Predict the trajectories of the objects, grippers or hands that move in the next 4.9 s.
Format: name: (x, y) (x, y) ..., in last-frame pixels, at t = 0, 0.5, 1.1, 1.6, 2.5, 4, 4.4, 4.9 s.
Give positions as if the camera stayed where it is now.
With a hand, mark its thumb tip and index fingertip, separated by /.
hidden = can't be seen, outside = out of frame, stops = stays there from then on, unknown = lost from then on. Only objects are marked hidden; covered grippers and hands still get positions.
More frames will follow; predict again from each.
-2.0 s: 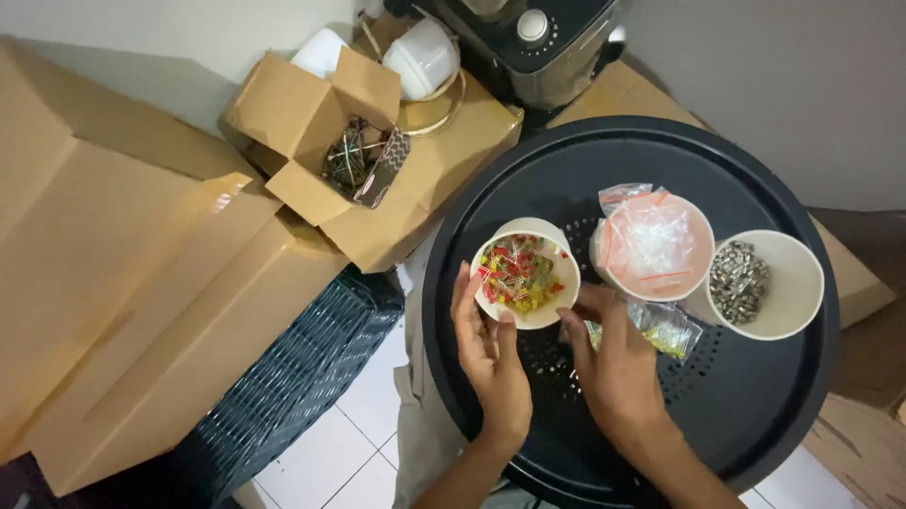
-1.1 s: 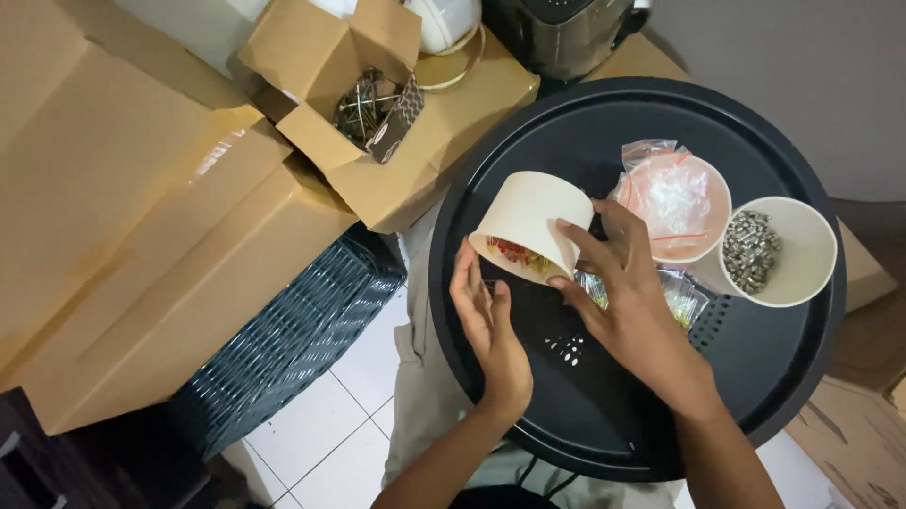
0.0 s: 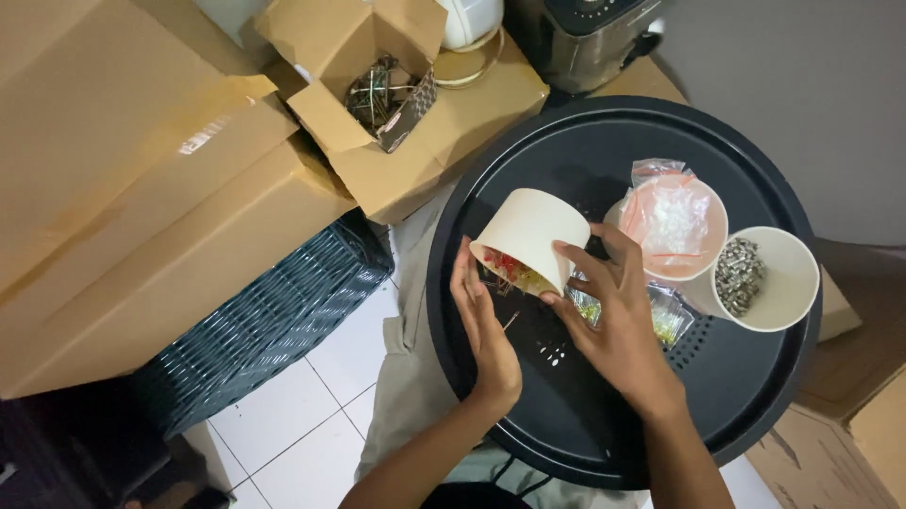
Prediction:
white paper cup of colored LEDs: (531, 242) (535, 244) (529, 245) (539, 244) (543, 242) (544, 241) (551, 239) (557, 237)
left hand: (480, 288)/(462, 247) (479, 289)/(465, 248) (472, 290)/(464, 248) (495, 294)/(472, 253) (495, 292)/(477, 256) (483, 296)/(482, 260) (498, 293)/(486, 258) (478, 291)/(483, 253)
right hand: (549, 296)/(559, 247) (551, 301)/(573, 247) (546, 302)/(568, 250) (559, 297)/(582, 243) (569, 290)/(594, 236) (566, 292)/(601, 241) (571, 293)/(605, 244) (580, 292)/(621, 233)

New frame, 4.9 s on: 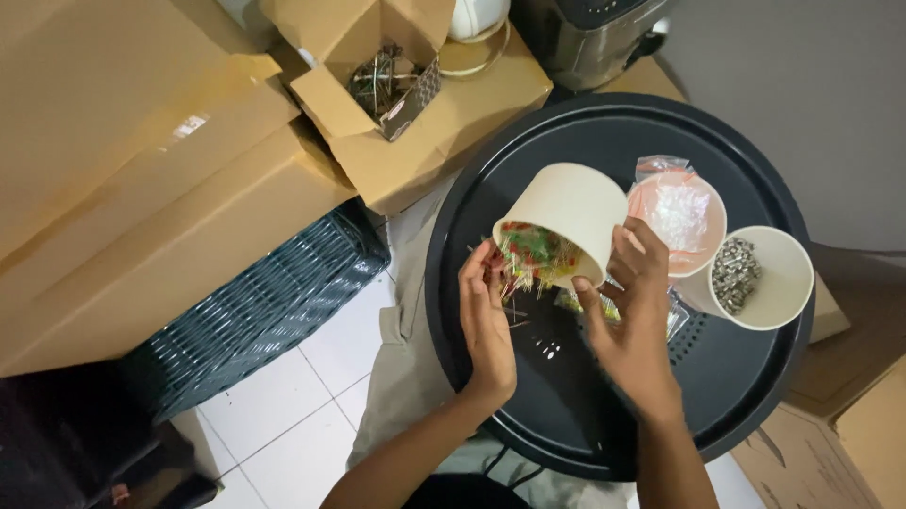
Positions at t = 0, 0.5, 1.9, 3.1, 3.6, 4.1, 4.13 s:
white paper cup of colored LEDs: (561, 226) (560, 225) (560, 236) (570, 207) stops
bunch of red and yellow LEDs: (515, 270) (512, 268) (513, 291) (519, 273) stops
left hand: (478, 278)/(484, 242) (501, 278)/(492, 242) (505, 289)/(503, 261) (516, 266)/(494, 216) (514, 268)/(513, 226) (518, 267)/(523, 226) (518, 267)/(523, 226)
right hand: (581, 282)/(624, 225) (580, 279)/(616, 230) (600, 282)/(615, 243) (587, 285)/(590, 277) (561, 284)/(565, 275) (544, 282)/(536, 266) (543, 281)/(534, 266)

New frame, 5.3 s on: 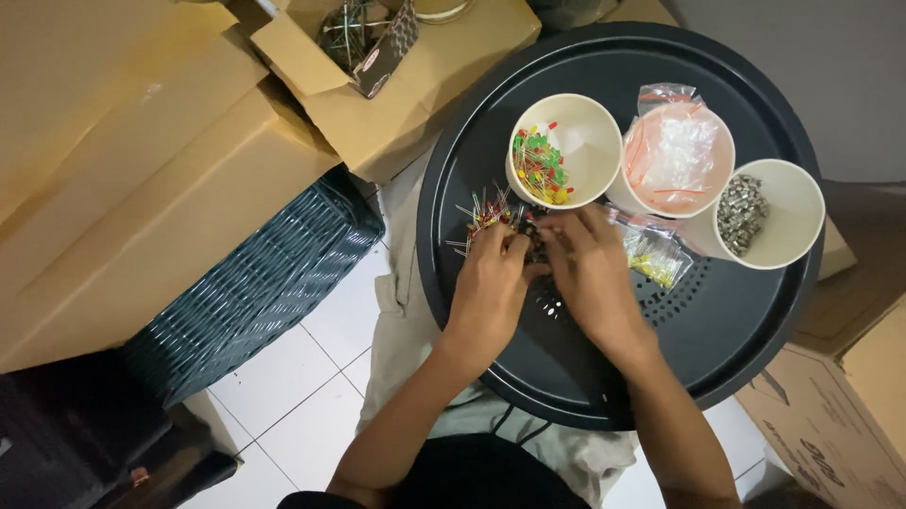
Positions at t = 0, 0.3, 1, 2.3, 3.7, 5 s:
small bunch of yellow LEDs: hidden hidden hidden (626, 272) (621, 312) hidden
left hand: (542, 266)/(525, 251) (529, 256)/(524, 246) (534, 253)/(529, 242) (609, 273)/(612, 276) (617, 311)/(620, 291) (483, 253)/(493, 239)
right hand: (544, 233)/(541, 224) (542, 228)/(531, 220) (549, 229)/(541, 232) (637, 279)/(637, 256) (631, 310)/(630, 292) (526, 278)/(514, 262)

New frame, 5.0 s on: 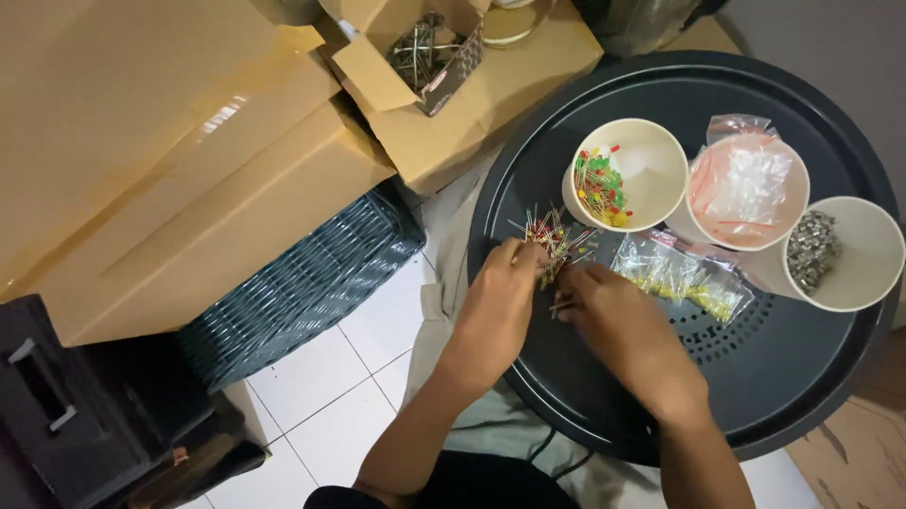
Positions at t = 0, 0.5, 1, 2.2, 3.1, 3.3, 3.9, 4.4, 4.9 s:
small bunch of yellow LEDs: hidden hidden hidden hidden hidden hidden (688, 370) (667, 363) (678, 370)
left hand: (535, 273)/(546, 259) (545, 282)/(543, 275) (539, 281)/(534, 276) (567, 268)/(567, 271) (616, 273)/(624, 253) (671, 304)/(681, 279) (669, 357)/(682, 345) (670, 361)/(669, 330) (678, 345)/(686, 308)
right hand: (576, 301)/(563, 284) (562, 288)/(558, 283) (560, 288)/(564, 284) (581, 286)/(574, 260) (614, 286)/(611, 264) (679, 312)/(680, 293) (695, 353)/(693, 342) (685, 349)/(673, 335) (709, 344)/(707, 322)

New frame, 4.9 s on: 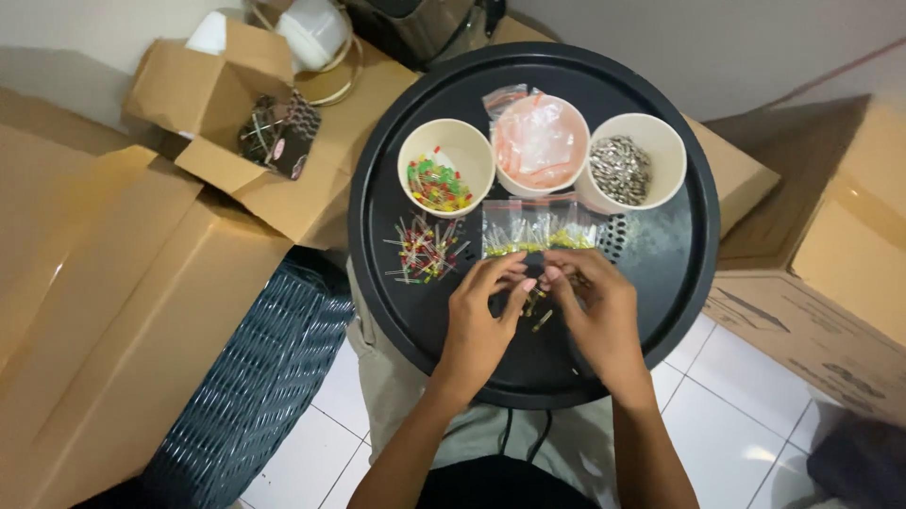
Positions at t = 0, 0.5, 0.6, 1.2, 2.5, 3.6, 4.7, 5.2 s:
left hand: (528, 282)/(524, 249) (409, 243)/(407, 220) (388, 245)/(389, 225) (419, 279)/(416, 277) (392, 263)/(401, 252) (465, 248)/(465, 238) (528, 284)/(533, 271) (527, 288)/(534, 272)
right hand: (553, 271)/(545, 254) (431, 238)/(423, 227) (416, 241)/(404, 234) (423, 266)/(418, 266) (407, 249)/(393, 247) (481, 265)/(470, 233) (549, 283)/(551, 280) (547, 286)/(539, 277)

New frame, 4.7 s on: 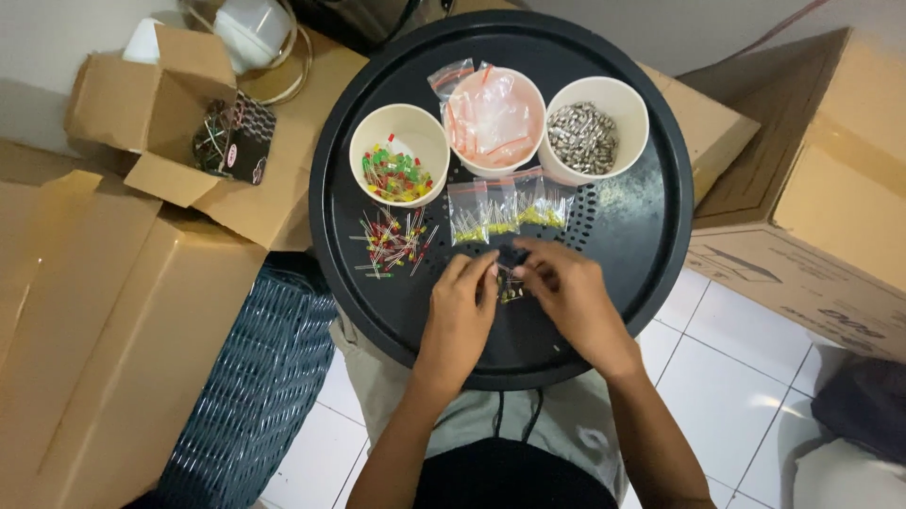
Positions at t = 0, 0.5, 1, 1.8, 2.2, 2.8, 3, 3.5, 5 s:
small bunch of yellow LEDs: (510, 287) (503, 289) (477, 286) hidden hidden hidden hidden hidden hidden
left hand: (492, 269)/(498, 254) (491, 274)/(497, 256) (448, 251)/(441, 226) (339, 250)/(345, 238) (363, 260)/(357, 231) (366, 249)/(363, 234) (366, 244)/(358, 231) (357, 239)/(356, 236) (354, 242)/(352, 239)
right hand: (514, 266)/(515, 262) (512, 269)/(503, 261) (478, 231)/(469, 212) (401, 232)/(397, 233) (399, 241)/(389, 234) (395, 234)/(387, 236) (400, 232)/(387, 235) (400, 240)/(384, 240) (381, 253)/(365, 248)

